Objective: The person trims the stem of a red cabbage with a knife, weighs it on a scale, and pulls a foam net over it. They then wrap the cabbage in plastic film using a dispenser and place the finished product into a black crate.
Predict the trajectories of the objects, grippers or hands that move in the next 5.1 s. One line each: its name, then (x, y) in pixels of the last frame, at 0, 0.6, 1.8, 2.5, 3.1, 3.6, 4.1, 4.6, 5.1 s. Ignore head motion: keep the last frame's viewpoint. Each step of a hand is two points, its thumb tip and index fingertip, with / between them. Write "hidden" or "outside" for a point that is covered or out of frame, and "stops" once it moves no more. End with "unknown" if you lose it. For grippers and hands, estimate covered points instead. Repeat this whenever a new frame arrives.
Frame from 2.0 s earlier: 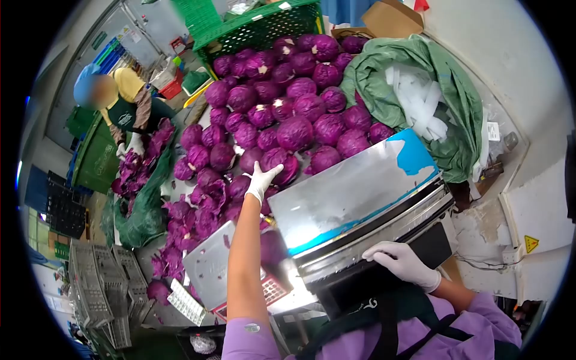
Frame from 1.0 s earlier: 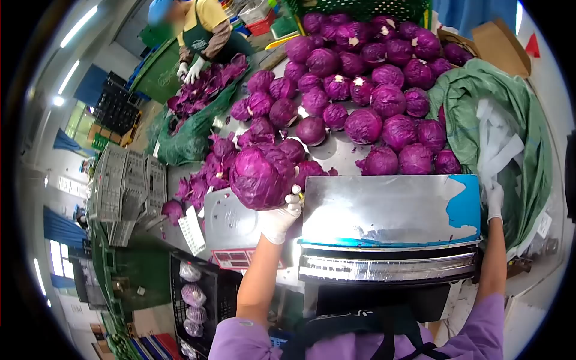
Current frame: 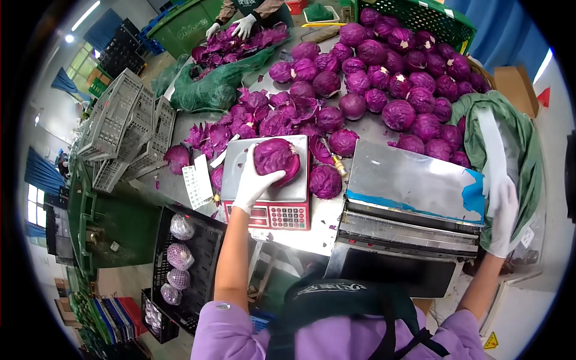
red cabbage: (276, 160) (279, 182) (263, 178) (254, 178) (260, 169) (266, 153) (277, 149) (278, 144) (278, 143)
white foam net sleeve: (493, 153) (301, 147) (407, 163) (429, 167) stops
knife with yellowish handle: (335, 159) (335, 159) (335, 159) (333, 154) (291, 130) (286, 139) (291, 138) (282, 132) (285, 121)
left hand: (283, 173)/(256, 145) (289, 203)/(252, 171) (275, 195)/(241, 170) (259, 195)/(235, 172) (256, 180)/(236, 147) (280, 168)/(244, 140) (289, 162)/(257, 129) (291, 154)/(263, 127) (295, 152)/(266, 128)
right hand: (503, 185)/(501, 175) (313, 168)/(306, 167) (390, 146)/(396, 136) (334, 159)/(340, 161) (300, 144)/(305, 144) (297, 155)/(304, 148) (293, 147)/(301, 143) (290, 140)/(295, 132) (294, 126)/(296, 125)

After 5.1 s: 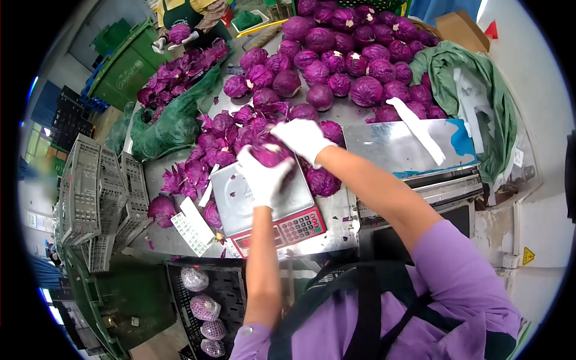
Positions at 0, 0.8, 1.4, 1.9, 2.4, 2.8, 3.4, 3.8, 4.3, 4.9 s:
red cabbage: (270, 157) (265, 189) (264, 188) (260, 191) (258, 189) (262, 182) (264, 182) (272, 190) (262, 203) (251, 206)
knife with yellowish handle: (267, 132) (215, 102) (265, 153) (253, 134) (279, 170) (257, 169) (254, 165) (268, 110) (251, 165) (250, 189)
left hand: (291, 160)/(251, 147) (258, 190)/(243, 192) (253, 193)/(241, 189) (250, 196)/(240, 192) (267, 198)/(230, 183) (273, 183)/(242, 167) (274, 179)/(244, 172) (289, 197)/(256, 187) (272, 218)/(242, 206) (263, 213)/(235, 212)
right hand: (279, 134)/(279, 133) (219, 125)/(225, 105) (279, 170)/(285, 165) (251, 146)/(252, 133) (281, 180)/(289, 189) (272, 177)/(270, 159) (275, 170)/(264, 160) (274, 114)/(283, 119) (258, 166)/(262, 158) (260, 205)/(260, 175)

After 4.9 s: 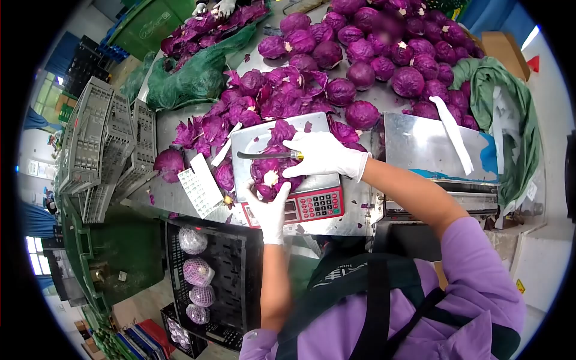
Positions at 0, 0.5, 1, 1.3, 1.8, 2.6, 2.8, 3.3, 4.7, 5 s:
red cabbage: (275, 175) (277, 173) (281, 173) (266, 175) (256, 171) (238, 191) (251, 185) (250, 194) (202, 225) (185, 212)
knife with yellowish handle: (281, 156) (282, 152) (295, 120) (308, 107) (274, 148) (289, 101) (242, 160) (257, 134) (307, 116) (251, 110)
large red cabbage leaf: hidden (297, 163) (307, 153) (311, 143) hidden hidden hidden hidden hidden hidden
large red cabbage leaf: hidden hidden hidden hidden hidden hidden hidden (268, 153) (279, 122) hidden
left hand: (287, 184)/(255, 178) (290, 182)/(259, 175) (289, 189)/(259, 176) (268, 197)/(245, 183) (253, 192)/(241, 183) (252, 202)/(216, 185) (270, 196)/(227, 175) (267, 213)/(225, 187) (203, 240)/(198, 207) (184, 231)/(196, 190)
right hand: (288, 176)/(291, 143) (292, 170)/(301, 149) (308, 142)/(311, 138) (322, 124)/(327, 126) (275, 169)/(281, 161) (290, 108)/(291, 98) (249, 172)/(248, 154) (277, 133)/(277, 128) (290, 110)/(289, 113) (238, 128)/(240, 113)

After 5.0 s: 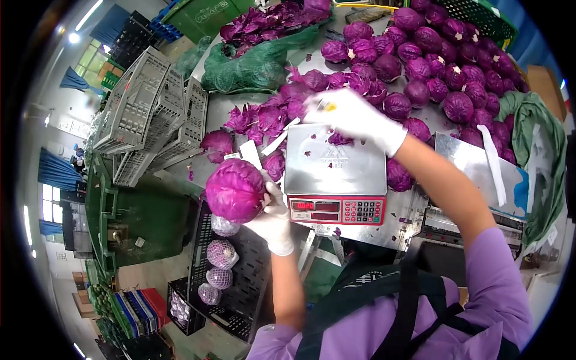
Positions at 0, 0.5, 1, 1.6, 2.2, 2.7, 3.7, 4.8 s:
red cabbage: (236, 191) (307, 172) (324, 158) (283, 208) (256, 201) (261, 194) (265, 178) (369, 173)
white foam net sleeve: (494, 164) (494, 164) (494, 164) (494, 164) (494, 164) (494, 164) (494, 164) (498, 144)
knife with yellowish handle: (324, 106) (346, 136) (438, 169) (361, 126) (381, 101) (352, 112) (356, 106) (374, 119)
pile of loose cabbage leaves: (284, 106) (284, 106) (284, 106) (284, 106) (284, 106) (292, 90) (292, 105) (292, 105)
left hand: (231, 209)/(252, 172) (275, 193)/(306, 166) (337, 173)/(298, 158) (295, 222)/(261, 214) (266, 212)/(240, 210) (269, 204)/(244, 202) (273, 189)/(247, 188) (370, 192)/(347, 159)
right hand: (311, 120)/(311, 107) (338, 155)/(335, 153) (429, 185)/(423, 178) (350, 133)/(356, 130) (377, 108)/(376, 107) (350, 109)/(353, 113) (361, 115)/(359, 108) (510, 183)/(506, 184)

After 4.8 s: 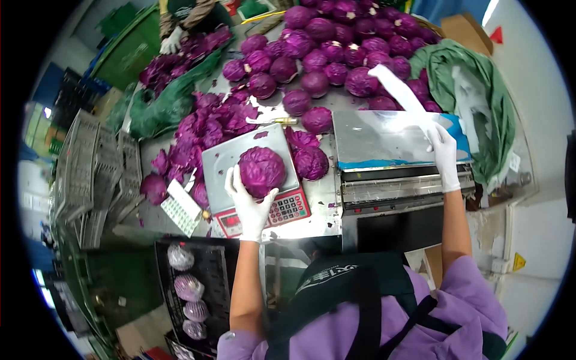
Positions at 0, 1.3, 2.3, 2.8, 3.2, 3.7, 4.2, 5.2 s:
red cabbage: (261, 172) (260, 171) (258, 172) (258, 172) (258, 172) (262, 168) (247, 187) (436, 131)
white foam net sleeve: (407, 99) (290, 214) (277, 240) (269, 225) (316, 240) (267, 169) (276, 223) (423, 133)
left hand: (273, 189)/(237, 167) (269, 181)/(248, 166) (234, 196)/(245, 178) (276, 222)/(286, 205) (263, 228)/(276, 228) (241, 167)/(232, 160) (238, 191)/(253, 171) (410, 130)/(403, 127)
right hand: (430, 130)/(427, 133) (268, 169)/(272, 156) (256, 200)/(251, 185) (307, 200)/(302, 201) (320, 216)/(318, 215) (288, 140)/(282, 152) (313, 225)/(307, 230) (445, 127)/(436, 111)

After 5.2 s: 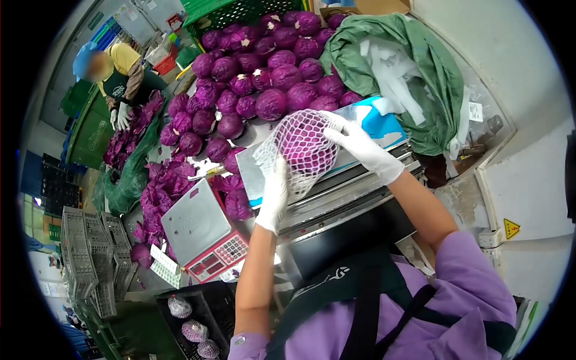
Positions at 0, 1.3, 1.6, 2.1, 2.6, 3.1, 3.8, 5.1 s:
red cabbage: (307, 143) (333, 143) (333, 143) (330, 139) (346, 253) (334, 250) (311, 272) (296, 317)
white foam net sleeve: (297, 151) (323, 148) (323, 148) (327, 141) (342, 255) (330, 252) (310, 272) (297, 317)
clear plastic film sheet: hidden (335, 192) (370, 165) (331, 161) (358, 233) (336, 247) (316, 265) (304, 306)
left hand: (280, 155)/(288, 147) (273, 222)/(275, 212) (227, 219)/(242, 193) (322, 150)/(296, 123) (316, 242)/(336, 253) (275, 279)/(279, 283) (263, 265)/(271, 268) (288, 285)/(306, 277)
right hand: (323, 130)/(318, 114) (393, 173)/(387, 170) (468, 116)/(452, 115) (347, 157)/(342, 115) (367, 225)/(359, 252) (382, 213)/(378, 218) (335, 234)/(335, 231) (263, 297)/(262, 308)

